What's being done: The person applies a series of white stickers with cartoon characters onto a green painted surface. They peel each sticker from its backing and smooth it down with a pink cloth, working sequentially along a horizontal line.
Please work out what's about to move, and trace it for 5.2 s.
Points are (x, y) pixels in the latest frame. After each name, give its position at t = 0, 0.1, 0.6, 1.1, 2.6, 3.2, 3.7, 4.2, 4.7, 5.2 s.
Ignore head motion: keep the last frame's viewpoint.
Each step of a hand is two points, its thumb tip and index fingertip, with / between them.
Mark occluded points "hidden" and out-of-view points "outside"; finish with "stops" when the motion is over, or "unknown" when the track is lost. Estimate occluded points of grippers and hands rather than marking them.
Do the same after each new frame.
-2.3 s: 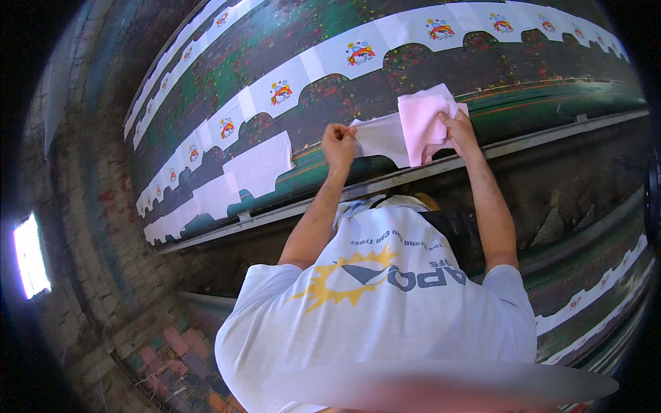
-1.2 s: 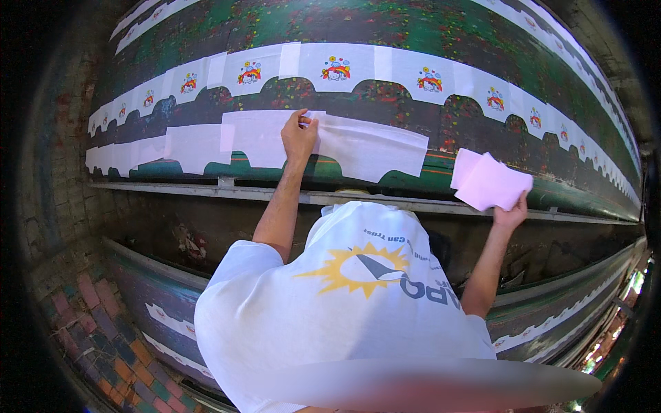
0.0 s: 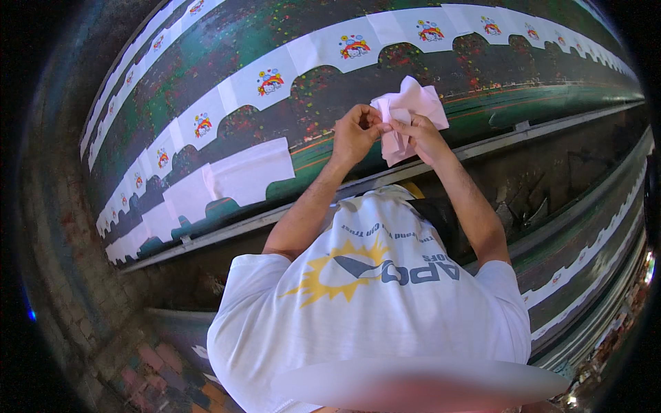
stack of pink fabric pieces: (411, 116) (411, 114) (397, 119) (406, 114) (474, 92) (531, 94) (504, 96) (489, 97) (489, 96) (497, 91)
pale pink fabric piece: hidden hidden (357, 136) (363, 135) (275, 160) (334, 138) (343, 133) stops
left hand: (388, 127)/(378, 116) (390, 124)/(383, 112) (327, 140)/(327, 137) (319, 135)/(315, 134) (331, 120)/(325, 106) (384, 114)/(382, 104) (482, 112)/(473, 109) (447, 110)/(447, 107) (431, 105)/(425, 103) (426, 101)/(422, 96)
right hand: (394, 121)/(387, 118) (399, 117)/(391, 114) (407, 105)/(401, 102) (428, 96)/(421, 95) (514, 89)/(507, 81) (567, 89)/(557, 78) (487, 109)/(479, 102) (500, 91)/(494, 86) (507, 85)/(501, 81) (523, 81)/(517, 77)

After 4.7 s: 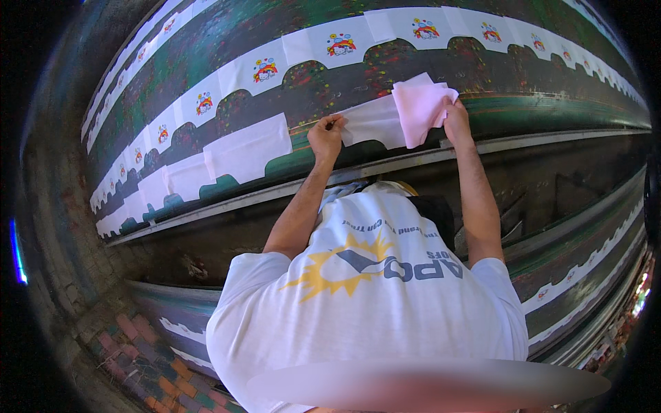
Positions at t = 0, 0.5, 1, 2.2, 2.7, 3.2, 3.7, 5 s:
stack of pink fabric pieces: (421, 108) (432, 103) (453, 112) (516, 98) (515, 102) (490, 104) (484, 103) (547, 95)
pale pink fabric piece: (376, 122) (370, 118) (334, 126) stops
pale pink fabric piece: hidden hidden hidden hidden (482, 101) (456, 109) (449, 111) (407, 99)
left hand: (343, 120)/(338, 118) (330, 117)/(328, 112) (285, 131)/(281, 122) (491, 116)/(482, 108) (484, 114)/(478, 106) (441, 111)/(443, 105) (422, 105)/(418, 102) (452, 87)/(452, 78)
right hand: (444, 95)/(439, 91) (466, 91)/(460, 85) (499, 110)/(495, 102) (496, 111)/(490, 109) (495, 111)/(488, 110) (495, 97)/(491, 94) (498, 91)/(492, 89) (583, 99)/(577, 93)

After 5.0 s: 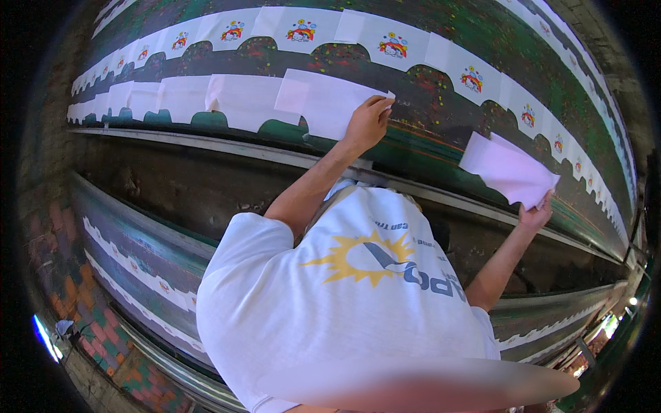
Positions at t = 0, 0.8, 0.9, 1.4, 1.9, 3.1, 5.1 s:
stack of pink fabric pieces: (509, 169) (488, 174) (486, 172) (481, 160) (531, 186) (504, 183) (558, 217)
pale pink fabric piece: (333, 103) (362, 112) stops
pale pink fabric piece: hidden hidden (459, 163) (460, 153) (442, 140) stops
left hand: (388, 110)/(393, 101) (470, 151)/(464, 153) (459, 146)/(457, 148) (451, 130)/(445, 130) (402, 100)/(398, 98) (493, 168)/(489, 168) (535, 167)/(537, 160)
right hand: (549, 192)/(545, 183) (473, 169)/(467, 170) (476, 164)/(473, 167) (506, 163)/(502, 157) (561, 208)/(558, 199) (520, 189)/(515, 189) (586, 230)/(588, 221)

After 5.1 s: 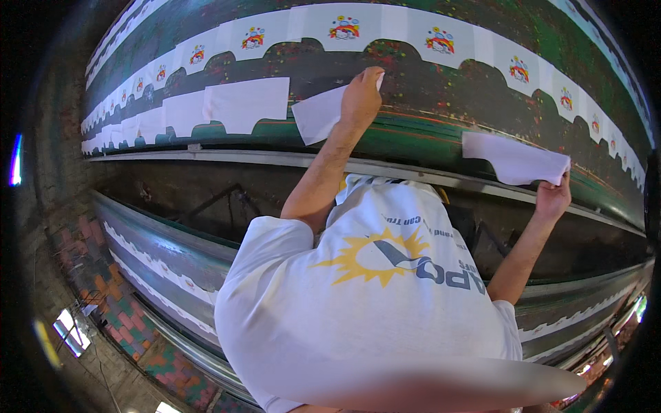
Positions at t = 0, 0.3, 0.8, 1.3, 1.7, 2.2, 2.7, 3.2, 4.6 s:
stack of pink fabric pieces: (514, 159) (547, 147) (490, 129) (490, 129) (490, 129) (490, 129) (490, 129) (479, 126) (438, 103)
pale pink fabric piece: (325, 112) (379, 110) (377, 112) (360, 112) (337, 96) (338, 96) (331, 93) stops
left hand: (379, 80)/(380, 70) (425, 108)/(424, 95) (333, 97)/(326, 95) (319, 97)/(315, 91) (287, 76)/(279, 70) (291, 73)/(281, 63) (398, 113)/(396, 107) (440, 114)/(435, 105) (412, 121)/(414, 113)
right hand: (562, 174)/(564, 159) (575, 152)/(575, 135) (440, 114)/(436, 105) (419, 113)/(411, 113) (398, 92)/(393, 88) (419, 117)/(418, 109) (510, 157)/(516, 152) (522, 137)/(521, 134) (505, 164)/(509, 152)

